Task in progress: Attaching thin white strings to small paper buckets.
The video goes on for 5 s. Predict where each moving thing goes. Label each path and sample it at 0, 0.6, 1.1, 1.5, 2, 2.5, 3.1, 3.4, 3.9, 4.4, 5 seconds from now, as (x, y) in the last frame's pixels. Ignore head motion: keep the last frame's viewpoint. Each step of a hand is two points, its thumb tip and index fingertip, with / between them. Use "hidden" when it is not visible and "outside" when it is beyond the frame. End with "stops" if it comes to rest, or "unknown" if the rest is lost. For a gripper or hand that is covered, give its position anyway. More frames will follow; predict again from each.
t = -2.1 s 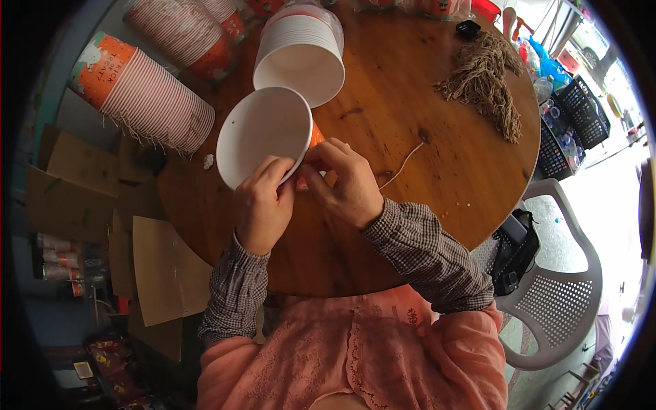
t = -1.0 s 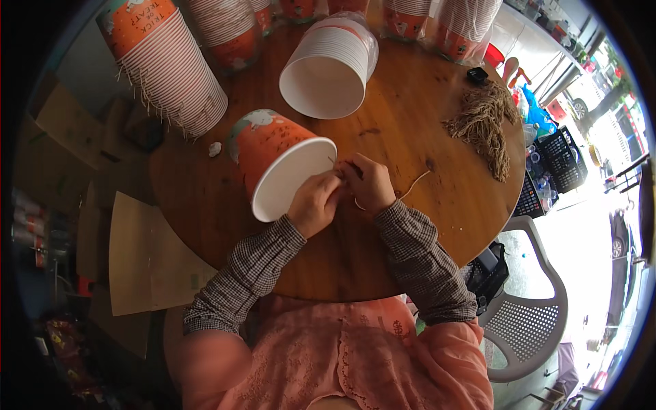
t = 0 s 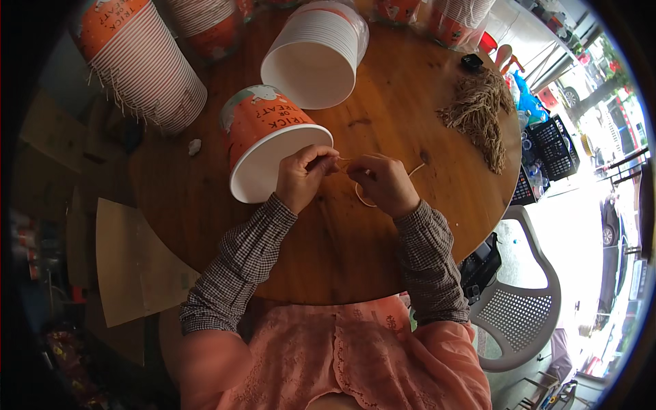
thin pale string: (362, 200) (362, 198) (359, 197) (359, 196) (359, 196) (357, 180) (367, 190) (366, 191) (350, 172) (348, 171) (366, 191)
left hand: (334, 158)/(337, 154) (345, 173)/(343, 167) (340, 167)/(338, 162) (340, 166)/(339, 162) (341, 166)/(339, 162) (341, 164)/(346, 167) (341, 169)/(348, 169) (342, 169)/(346, 169) (341, 169)/(342, 164) (340, 171)/(344, 172) (336, 167)/(344, 167)
right hand: (356, 174)/(356, 172) (360, 158)/(362, 153) (359, 167)/(359, 164) (358, 165)/(357, 161) (362, 160)/(361, 159) (359, 171)/(359, 166) (356, 170)/(352, 165) (354, 173)/(355, 168) (355, 174)/(355, 169) (355, 175)/(354, 167) (357, 167)/(357, 165)

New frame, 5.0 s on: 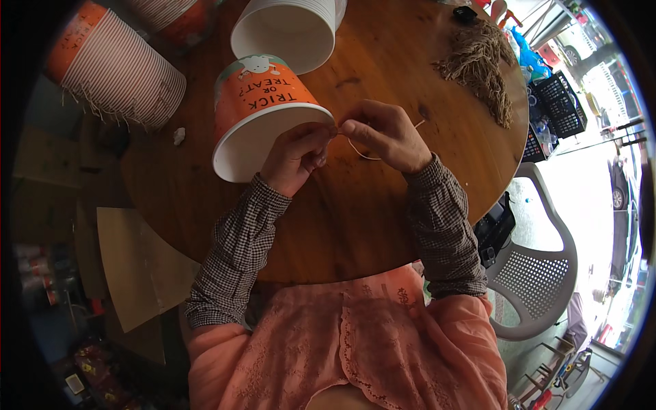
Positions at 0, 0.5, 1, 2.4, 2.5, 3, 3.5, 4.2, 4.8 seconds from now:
orange trick-or-treat paper bucket: (266, 116) (269, 115) (270, 113) (268, 118) (267, 119) (268, 119) (304, 104) (302, 139) (318, 142)
thin pale string: (361, 155) (360, 155) (364, 149) (345, 135) (340, 134) (347, 146) (406, 147) (376, 152) (374, 143)
left hand: (324, 132)/(334, 131) (328, 137)/(333, 140) (332, 138)/(333, 140) (342, 140)/(343, 126) (337, 138)/(340, 128) (328, 144)/(331, 140) (297, 182)/(306, 183) (321, 185)/(319, 179) (344, 197)/(342, 189)
right hand: (347, 129)/(348, 127) (353, 127)/(353, 126) (367, 110)/(368, 111) (350, 129)/(352, 122) (349, 133)/(352, 130) (362, 156)/(363, 154) (438, 160)/(443, 151) (433, 157)/(441, 148) (418, 142)/(444, 130)

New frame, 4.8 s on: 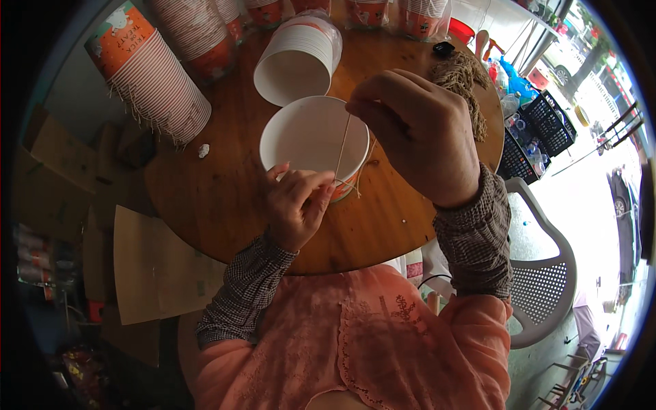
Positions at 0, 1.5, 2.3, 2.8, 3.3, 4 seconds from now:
orange trick-or-treat paper bucket: (315, 145) (278, 150) stops
thin pale string: (345, 131) (307, 155) (308, 177) (292, 190) (293, 186) (293, 183)
left hand: (333, 185)/(331, 178) (284, 211)/(308, 210) (303, 227)/(294, 228) (302, 226)/(294, 229) (312, 223)/(301, 231) (317, 212)/(314, 208)
right hand: (355, 110)/(368, 103) (341, 144)/(331, 154) (342, 200)/(332, 199) (315, 239)/(314, 235) (319, 238)/(321, 232) (337, 198)/(337, 202)

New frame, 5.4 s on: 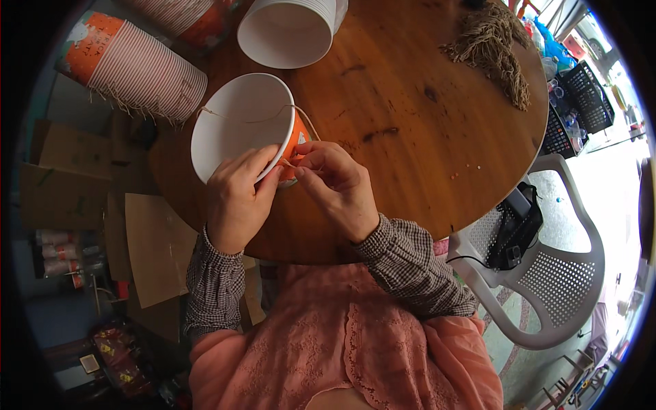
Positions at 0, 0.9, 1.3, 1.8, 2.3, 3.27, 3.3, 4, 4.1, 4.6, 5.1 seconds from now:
thin pale string: (298, 109) (292, 124) (287, 132) (293, 134) (290, 133) (292, 133) (292, 133) (288, 142) (287, 142) (288, 143) (224, 124)
left hand: (278, 165)/(279, 147) (283, 198)/(275, 214) (300, 205)/(284, 207) (289, 191)/(297, 211) (301, 192)/(292, 197) (306, 189)/(301, 198) (307, 191)/(301, 198) (307, 194)/(302, 193) (307, 194)/(302, 192) (305, 192)/(300, 190) (282, 180)/(269, 163)
right hand: (302, 172)/(301, 168) (308, 215)/(302, 211) (316, 212)/(314, 205) (322, 204)/(321, 196) (317, 202)/(317, 192) (326, 196)/(326, 190) (326, 197)/(326, 190) (323, 199)/(324, 193) (323, 197)/(325, 193) (323, 194)/(324, 191) (335, 132)/(337, 129)

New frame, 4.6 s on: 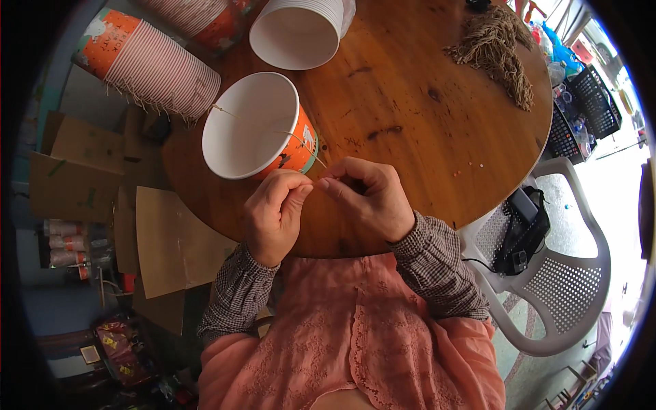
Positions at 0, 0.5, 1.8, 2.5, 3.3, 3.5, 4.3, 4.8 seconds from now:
orange trick-or-treat paper bucket: (258, 127) (258, 127) (255, 133) (258, 126) (257, 112) (250, 109) stops
thin pale string: (294, 135) (236, 116) (300, 114) (308, 114) (240, 101) (258, 122) (237, 93) (232, 96)
left hand: (310, 182)/(305, 180) (288, 170)/(276, 153) (278, 159)/(274, 145) (279, 159)/(276, 152) (263, 136)/(259, 135) (250, 122)/(249, 124) (264, 123)/(266, 117) (261, 129)/(268, 127)
right hand: (327, 186)/(328, 183) (339, 127)/(341, 124) (301, 157)/(304, 154) (303, 157)/(304, 149) (275, 119)/(274, 113) (268, 118)/(267, 110) (272, 120)/(267, 110) (259, 115)/(250, 108)

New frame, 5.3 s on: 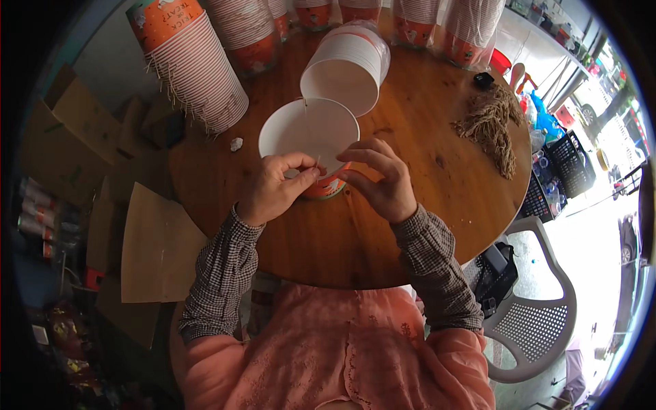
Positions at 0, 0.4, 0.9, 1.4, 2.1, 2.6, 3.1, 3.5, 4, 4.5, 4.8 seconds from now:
orange trick-or-treat paper bucket: (310, 146) (309, 144) (307, 146) (303, 153) (312, 154) (319, 159) (320, 154) (325, 155) (325, 160) (325, 163) (324, 167)
thin pale string: (322, 169) (312, 140) (298, 142) (314, 150) (315, 152) (331, 150) (330, 149) (334, 148) (323, 156) (329, 157) (323, 160)
left hand: (318, 169)/(321, 169) (320, 171)/(323, 170) (310, 173)/(306, 171) (309, 191)/(301, 192) (303, 198)/(313, 192) (299, 192)/(305, 190) (302, 190)/(302, 187) (308, 197)/(312, 195) (302, 185)/(316, 187) (309, 197)/(319, 193) (311, 208)/(310, 200)
right hand: (345, 173)/(344, 156) (328, 171)/(329, 164) (340, 154)/(347, 153) (344, 169)/(350, 163) (309, 196)/(309, 189) (320, 198)/(322, 191) (316, 196)/(320, 188) (323, 190)/(320, 179) (324, 204)/(323, 186) (329, 195)/(328, 181) (329, 183)/(331, 175)

